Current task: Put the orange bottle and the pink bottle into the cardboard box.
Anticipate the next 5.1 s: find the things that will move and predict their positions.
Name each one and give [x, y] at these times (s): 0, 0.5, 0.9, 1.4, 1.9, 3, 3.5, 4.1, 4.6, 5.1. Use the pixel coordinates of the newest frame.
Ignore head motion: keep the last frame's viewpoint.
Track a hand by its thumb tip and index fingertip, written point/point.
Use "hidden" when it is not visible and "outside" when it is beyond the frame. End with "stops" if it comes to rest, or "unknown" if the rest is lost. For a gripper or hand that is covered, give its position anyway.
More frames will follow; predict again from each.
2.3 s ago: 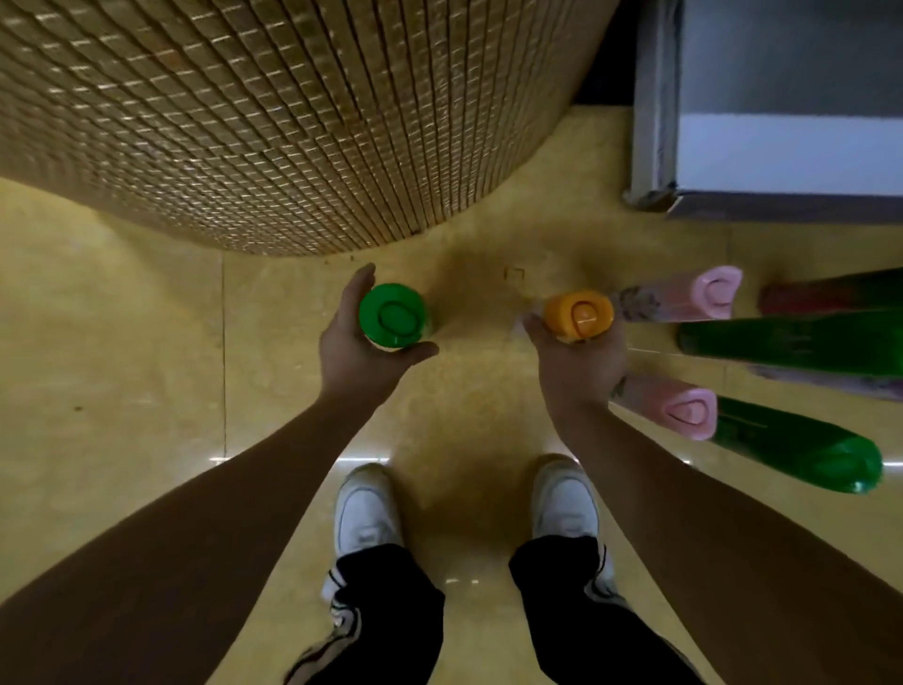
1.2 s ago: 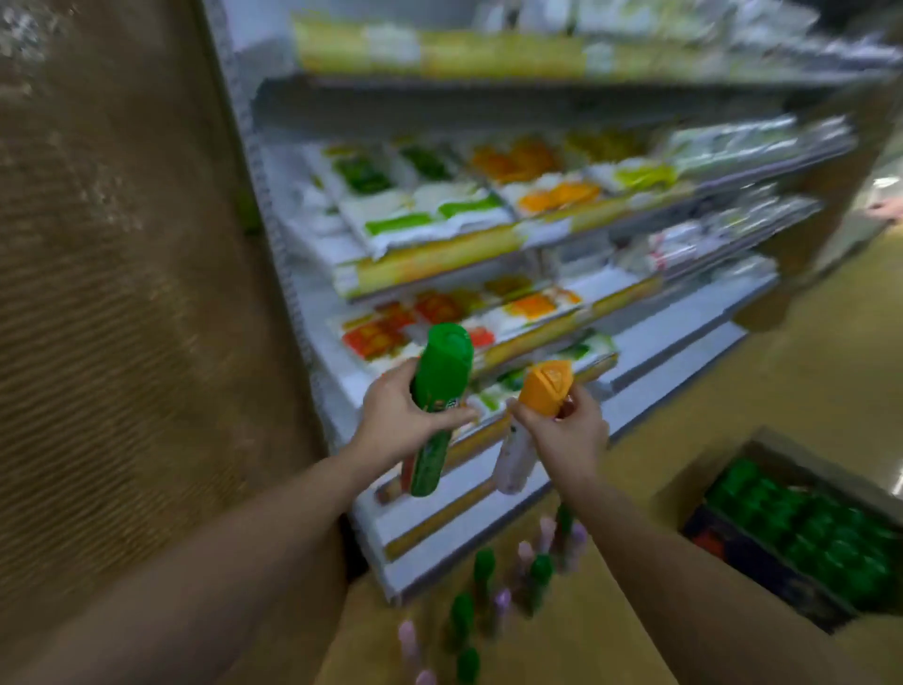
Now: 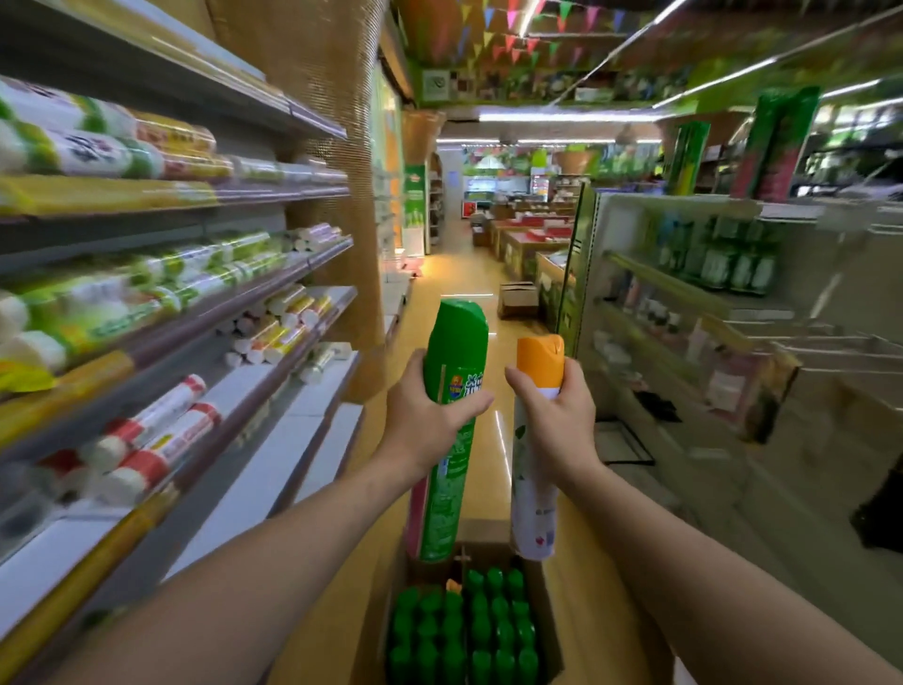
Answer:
green spray can: [447, 428] [433, 369] [431, 367] [462, 430] [490, 516] [481, 544] [480, 549] [481, 550] [472, 560] [475, 563]
white spray bottle with orange cap: [536, 445] [490, 395] [467, 412] [444, 487] [427, 564] [441, 588] stops
left hand: [490, 394]/[463, 365] [458, 346]/[438, 336] [450, 352]/[436, 347] [473, 433]/[467, 427] [493, 526]/[492, 513] [482, 554]/[485, 542] [480, 560]/[483, 544] [464, 552]/[476, 534] [461, 541]/[462, 526] [465, 478]/[463, 466]
right hand: [508, 369]/[531, 374] [476, 355]/[489, 361] [452, 388]/[466, 386] [429, 477]/[445, 478] [422, 558]/[431, 543] [435, 588]/[441, 577] [485, 541]/[495, 520] [477, 555]/[484, 543] [466, 567]/[477, 553] [473, 495]/[488, 488]

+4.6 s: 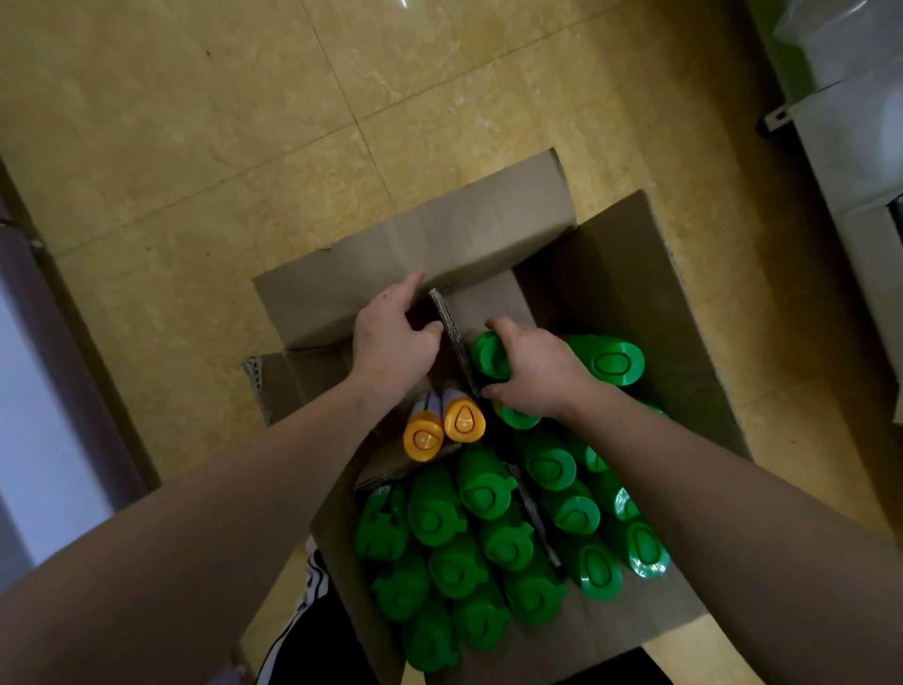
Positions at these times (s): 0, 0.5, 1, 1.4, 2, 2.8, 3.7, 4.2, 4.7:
left hand: [439, 323]/[419, 266] [416, 225]/[356, 103] unknown
right hand: [485, 392]/[488, 319] [512, 325]/[551, 196] unknown

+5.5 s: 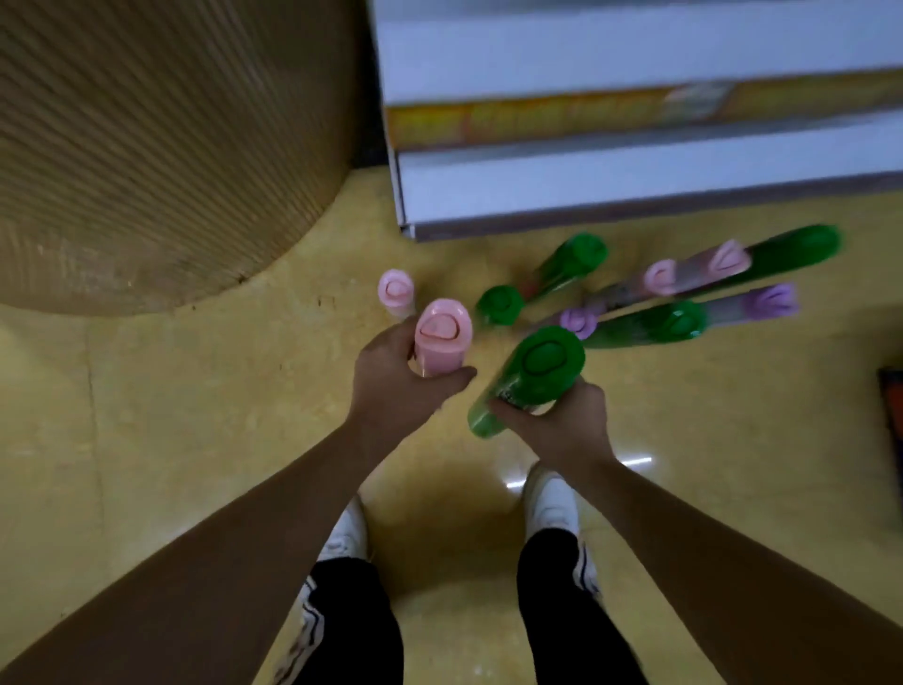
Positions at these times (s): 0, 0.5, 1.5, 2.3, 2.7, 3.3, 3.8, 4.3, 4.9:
pale spray bottle with pink cap: [443, 343] hidden hidden hidden hidden outside outside outside outside
green spray can with white label: [526, 380] hidden hidden hidden hidden outside outside outside outside

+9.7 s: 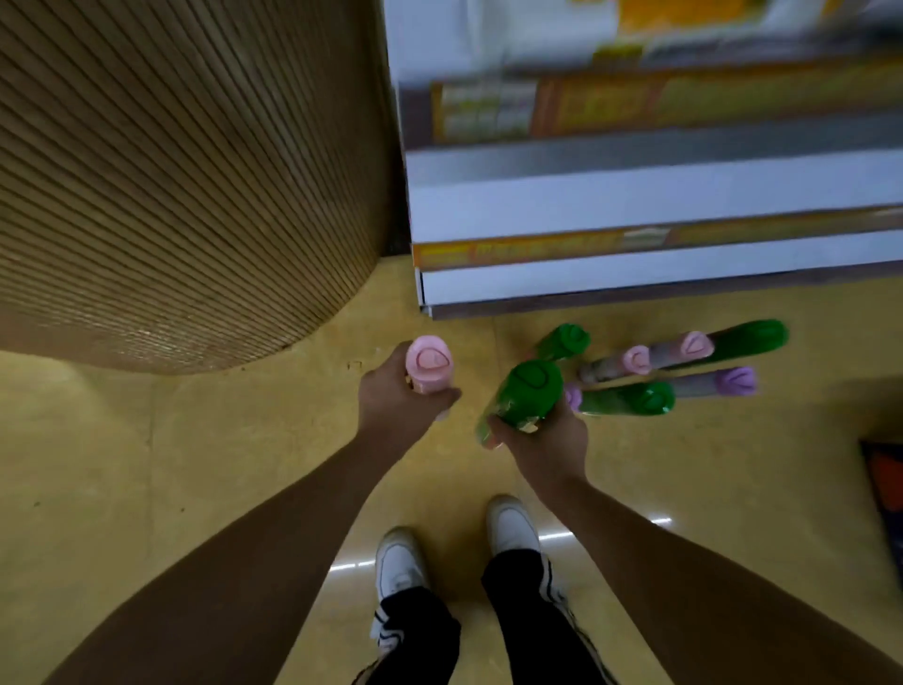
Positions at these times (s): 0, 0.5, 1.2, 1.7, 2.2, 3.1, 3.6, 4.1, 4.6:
floral spray bottle with pink cap: [430, 369] hidden hidden hidden hidden outside outside outside outside
green spray can with pink label: [519, 401] hidden hidden hidden hidden outside outside outside outside

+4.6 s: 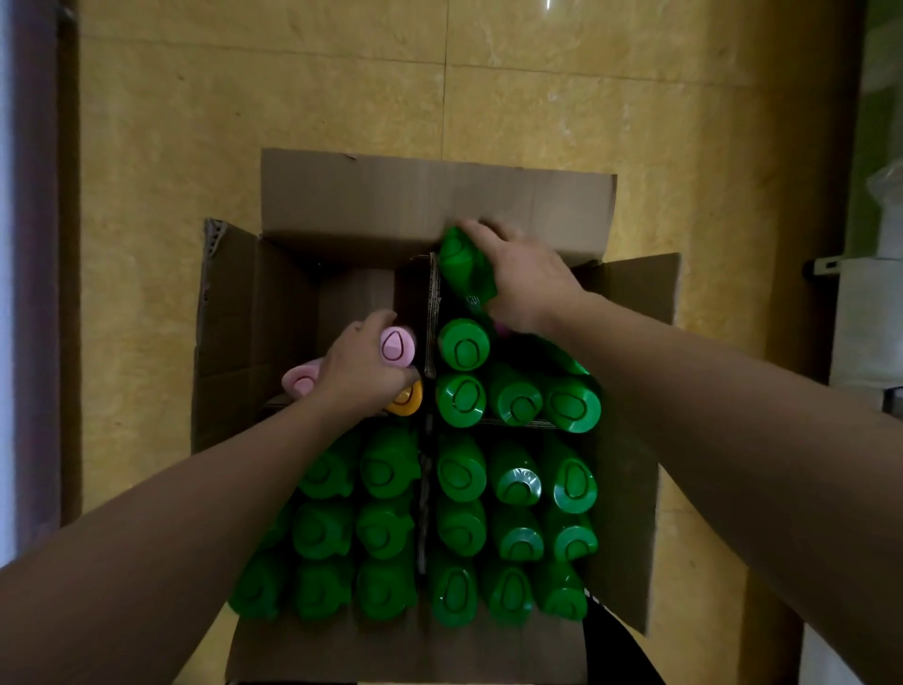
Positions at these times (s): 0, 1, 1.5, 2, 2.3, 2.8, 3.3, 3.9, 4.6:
green spray can with white label: [467, 268] [517, 344] [536, 359] [536, 359] [536, 359] hidden hidden hidden hidden
left hand: [418, 373]/[393, 316] [427, 367]/[399, 294] [459, 294]/[397, 166] unknown
right hand: [496, 302]/[464, 213] [500, 372]/[518, 307] [557, 343]/[571, 222] unknown

